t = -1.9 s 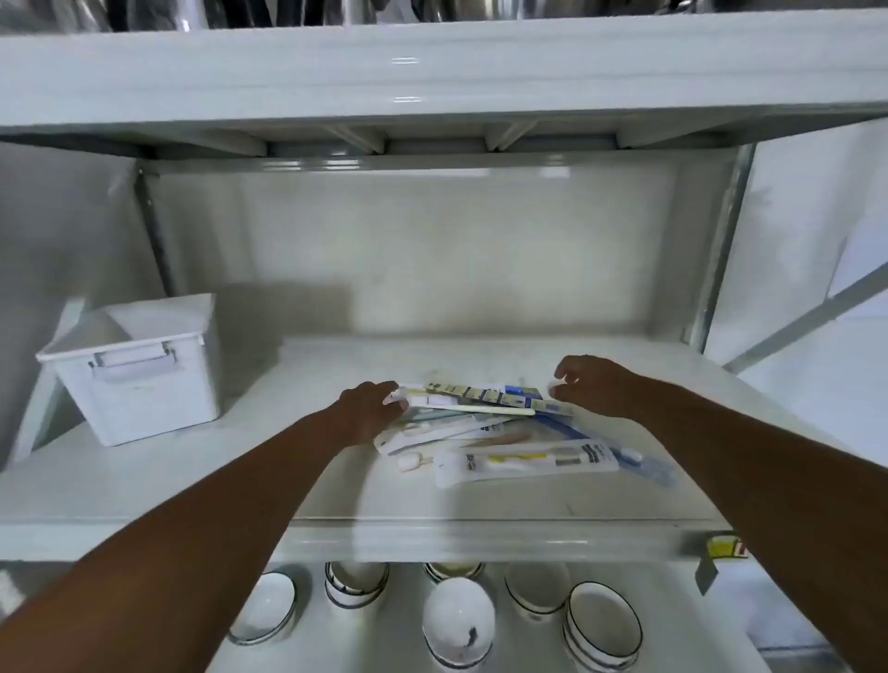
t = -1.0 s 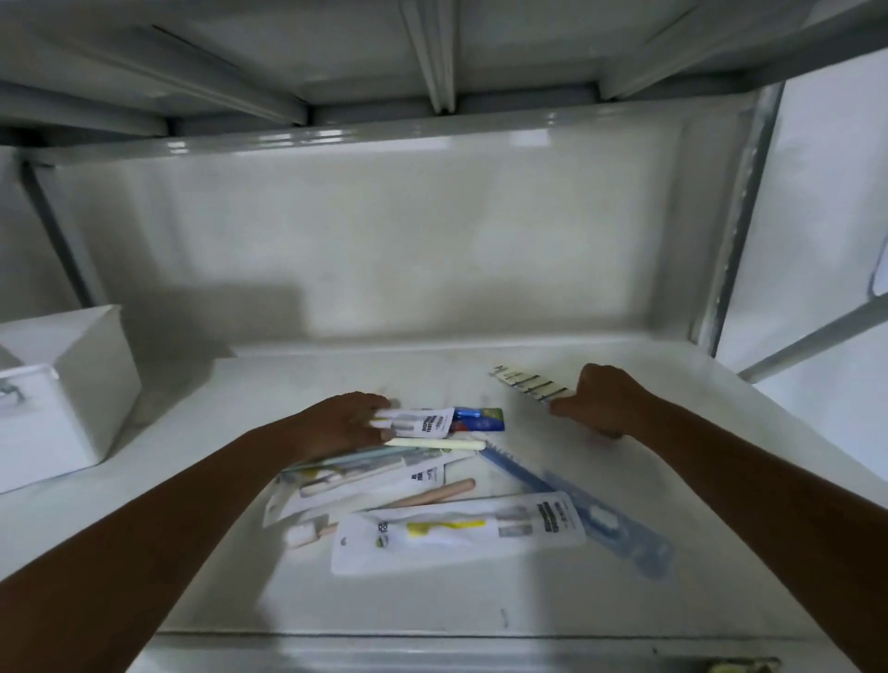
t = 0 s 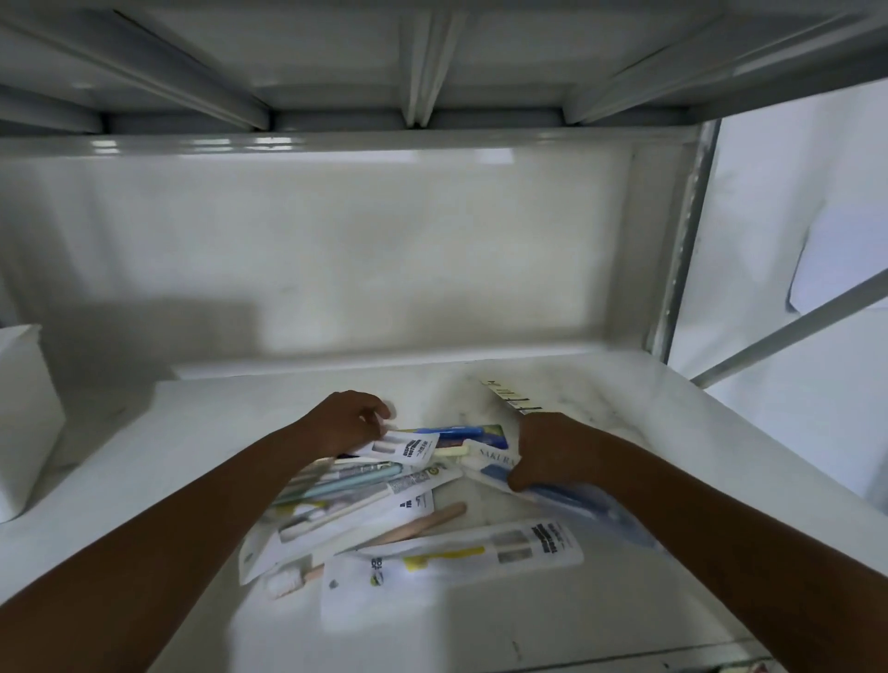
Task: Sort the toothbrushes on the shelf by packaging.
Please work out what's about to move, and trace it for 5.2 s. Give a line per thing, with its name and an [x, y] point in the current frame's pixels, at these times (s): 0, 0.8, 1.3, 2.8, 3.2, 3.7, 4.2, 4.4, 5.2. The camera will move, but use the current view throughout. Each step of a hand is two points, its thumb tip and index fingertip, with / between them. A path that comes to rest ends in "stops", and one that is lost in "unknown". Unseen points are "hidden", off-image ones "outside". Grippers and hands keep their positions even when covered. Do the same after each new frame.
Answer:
blue toothbrush pack with white back: [555, 490] [562, 418] [533, 419] stops
blue toothbrush pack with cream back: [458, 437] [458, 437] [431, 433] [565, 414] [502, 414] stops
white toothbrush pouch: [393, 447] [385, 449] [381, 451] [360, 445] [354, 446] [329, 429] [258, 427] [260, 426] [210, 446]
pale yellow toothbrush: [444, 452] [444, 452] [444, 452] [444, 452] [444, 452] [368, 428] [338, 421] [287, 476] [380, 395]
light blue toothbrush: [344, 483] [344, 483] [344, 483] [344, 483] [344, 483] [344, 483] [344, 483] [303, 494] [393, 391]
left hand: [373, 427]/[384, 425] [358, 432]/[390, 436] [363, 433]/[389, 434] [301, 451]/[313, 437] [294, 468]/[301, 442] [253, 434]/[256, 450] [198, 438]/[208, 448] [228, 454]/[210, 451] [195, 465]/[174, 447]
right hand: [500, 480]/[518, 450] [521, 388]/[538, 392] [453, 441]/[454, 431] [591, 405]/[600, 417] [409, 456]/[403, 434] [413, 426]/[414, 427] [360, 444]/[373, 439] [323, 495]/[335, 481] [415, 410]/[418, 398]

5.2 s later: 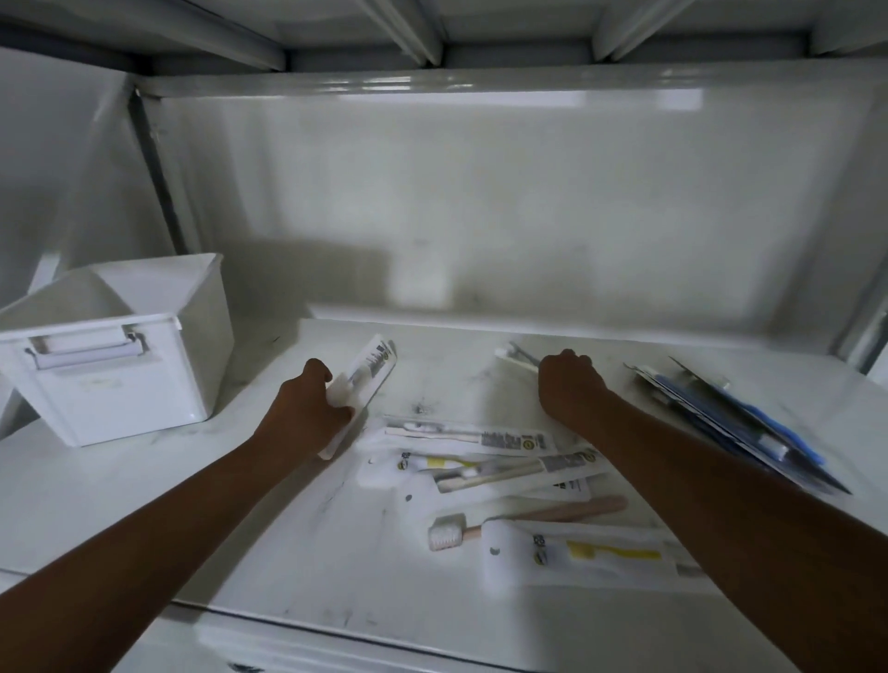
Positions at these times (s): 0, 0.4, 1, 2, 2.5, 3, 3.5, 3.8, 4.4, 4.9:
white toothbrush pouch: [359, 387] [366, 388] [386, 407] [341, 378] [341, 413] [362, 399] [340, 421] [381, 401] stops
white toothbrush pouch: [458, 437] [458, 437] [426, 439] [353, 371] [351, 411] [367, 398] [345, 420] [384, 402] stops
white pouch with yellow toothbrush: [451, 465] [451, 465] [451, 465] [451, 465] [451, 465] [480, 401] [463, 369] [363, 388] [323, 408] [322, 406]
white pouch with beige toothbrush: [499, 476] [499, 476] [499, 476] [499, 476] [481, 486] [523, 429] [431, 372] [359, 383] [377, 424] [353, 417]
pale yellow toothbrush: [524, 364] [518, 371] [488, 380] stops
left hand: [348, 402]/[330, 383] [347, 413]/[342, 391] [371, 429]/[387, 412] [362, 395]/[339, 349] [359, 425]/[345, 388] [366, 411]/[349, 375] [347, 378]/[336, 381] [371, 374]/[368, 396] [316, 410]/[291, 431] [507, 507]/[505, 466]
right hand: [553, 384]/[555, 372] [539, 380]/[544, 358] [440, 461]/[450, 431] [356, 365]/[358, 369] [419, 501]/[419, 447] [439, 386]/[445, 382] [412, 313]/[421, 313] [380, 338]/[377, 342] [370, 366]/[383, 370] [482, 418]/[489, 406]

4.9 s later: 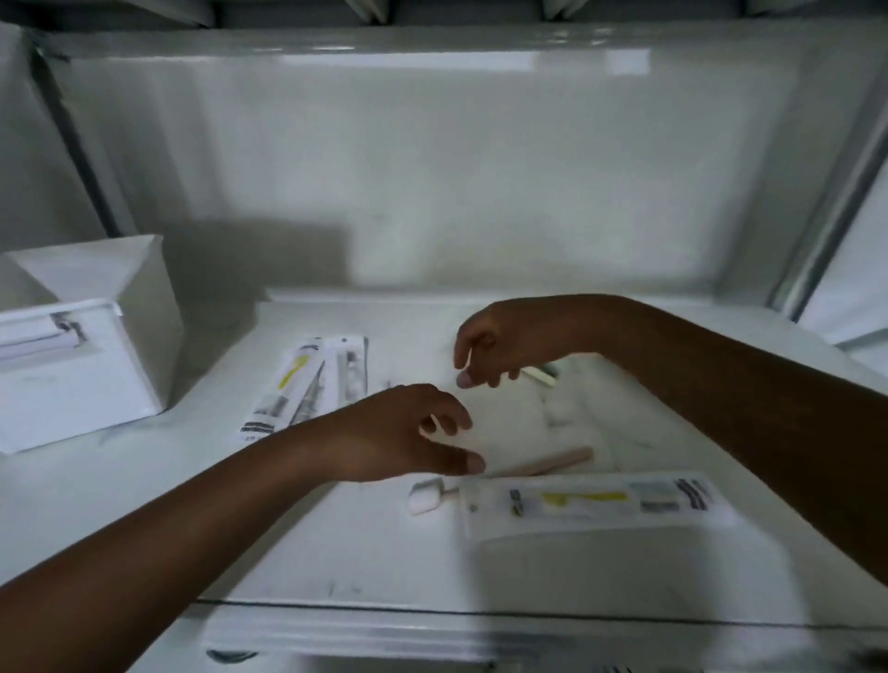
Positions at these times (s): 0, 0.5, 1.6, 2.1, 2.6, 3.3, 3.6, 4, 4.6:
cream striped card toothbrush pack: [659, 371] [659, 371] [659, 371] [659, 371] [659, 371] [659, 371] [659, 371] [641, 350] [683, 341]
blue toothbrush pack with cream back: [659, 346] [659, 346] [659, 346] [659, 346] [659, 346] [659, 346] [659, 346] [783, 349] [779, 361]
white pouch with yellow toothbrush: [594, 502] [605, 499] [357, 382] stops
pale yellow toothbrush: [538, 375] [538, 375] hidden [515, 357] [503, 366] [481, 386] [481, 374] stops
light blue toothbrush: [549, 369] [549, 369] [549, 369] [526, 343] [503, 345] [489, 388] [488, 365] stops
pink toothbrush: [506, 475] [509, 471] [357, 382] [525, 324] [509, 348] [514, 352] [520, 365] [528, 382] [528, 382]
left hand: [483, 466]/[479, 428] [458, 513]/[473, 475] [271, 362]/[286, 377] [493, 318]/[472, 313] [496, 354]/[488, 332] [489, 337]/[492, 332] [610, 353]/[603, 365] [700, 383]/[688, 395] [698, 374]/[680, 381]
right hand: [453, 383]/[459, 373] [613, 525]/[587, 471] [375, 302]/[395, 356] [543, 336]/[542, 340] [501, 365]/[512, 367] [515, 350]/[534, 370] [698, 330]/[722, 320] [696, 388]/[716, 399] [691, 385]/[687, 390]

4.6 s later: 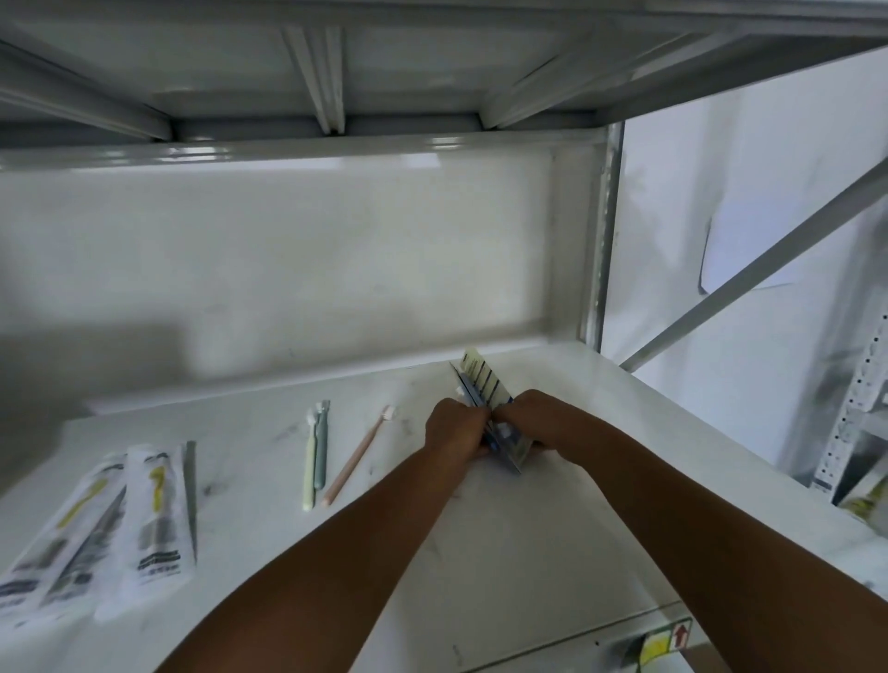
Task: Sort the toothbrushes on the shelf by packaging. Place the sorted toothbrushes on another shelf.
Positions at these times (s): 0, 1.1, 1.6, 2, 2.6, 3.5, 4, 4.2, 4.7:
cream striped card toothbrush pack: [488, 389] [534, 383] [608, 401] [776, 501] outside outside outside outside outside
blue toothbrush pack with white back: [502, 423] [539, 411] [612, 439] [840, 543] hidden outside outside outside outside
blue toothbrush pack with cream back: [483, 413] [466, 404] [472, 421] [655, 483] outside outside outside outside outside
left hand: [498, 417]/[492, 425] [479, 402]/[465, 395] [483, 417]/[475, 405] [676, 486]/[668, 461] outside outside outside outside outside
right hand: [497, 427]/[500, 431] [535, 421]/[554, 420] [602, 456]/[610, 460] [862, 614]/[849, 615] unknown

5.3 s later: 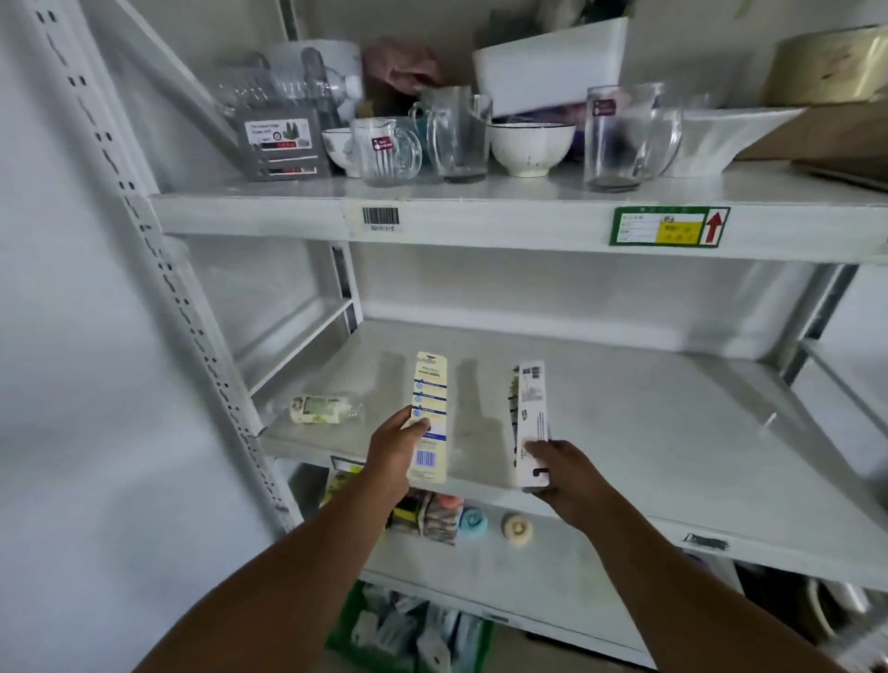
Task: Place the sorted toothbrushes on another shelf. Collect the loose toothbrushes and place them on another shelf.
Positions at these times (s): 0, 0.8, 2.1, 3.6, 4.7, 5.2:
cream striped card toothbrush pack: [513, 409] [583, 398] [597, 389] hidden hidden hidden
blue toothbrush pack with white back: [533, 422] [571, 405] [585, 408] hidden hidden hidden
blue toothbrush pack with cream back: [429, 416] [531, 402] [564, 411] hidden hidden hidden
left hand: [428, 424]/[430, 410] [534, 409]/[530, 406] [540, 395]/[525, 384] outside unknown
right hand: [526, 445]/[523, 449] [569, 425]/[570, 429] [584, 404]/[605, 401] outside unknown

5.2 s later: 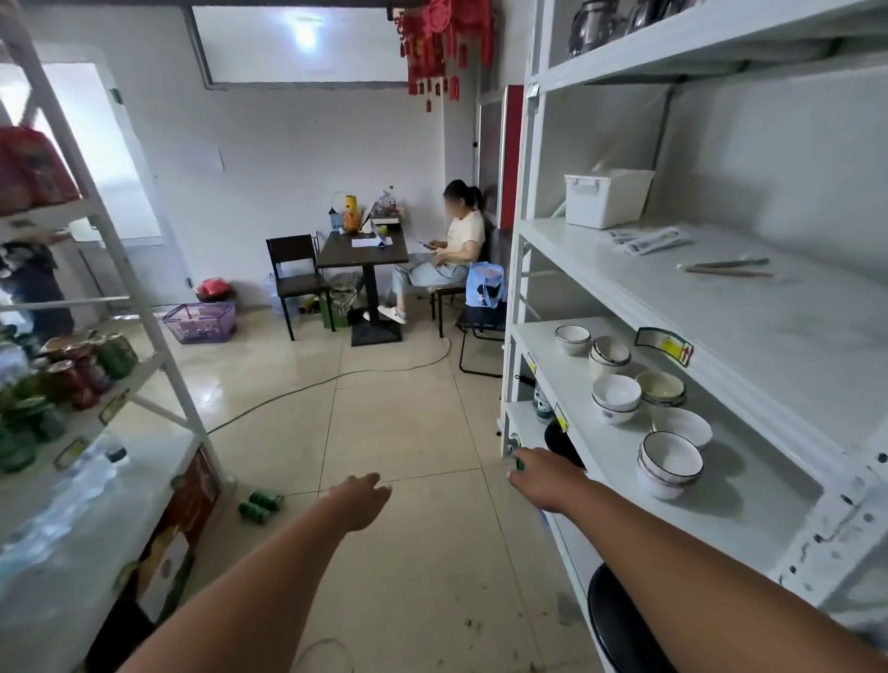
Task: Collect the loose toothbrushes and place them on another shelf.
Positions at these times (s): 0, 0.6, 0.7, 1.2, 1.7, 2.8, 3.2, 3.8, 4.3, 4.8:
pale yellow toothbrush: [719, 265] [719, 265] [719, 265] [719, 265] [719, 265] [724, 257] [720, 256] [733, 259] [757, 245] [780, 290]
light blue toothbrush: [735, 261] [735, 261] [735, 261] [735, 261] [735, 261] [731, 261] [727, 258] [742, 263] [786, 246] [807, 290]
pink toothbrush: [728, 272] [728, 272] [728, 272] [728, 272] [728, 272] [732, 274] [739, 270] [758, 270] [797, 258] [783, 309]
left hand: [389, 484]/[373, 481] [405, 379]/[392, 379] [405, 367]/[395, 367] [420, 312]/[414, 312] [519, 247]/[518, 249] [714, 258]/[699, 264] [707, 266]/[693, 260] [719, 256]/[711, 263] [754, 244]/[744, 251] [755, 296]/[746, 291]
right hand: [510, 471]/[512, 449] [478, 366]/[478, 360] [471, 356]/[470, 351] [461, 294]/[465, 294] [552, 229]/[561, 229] [718, 261]/[740, 279] [728, 269]/[738, 280] [751, 274]/[748, 281] [793, 250]/[777, 277] [773, 319]/[750, 323]

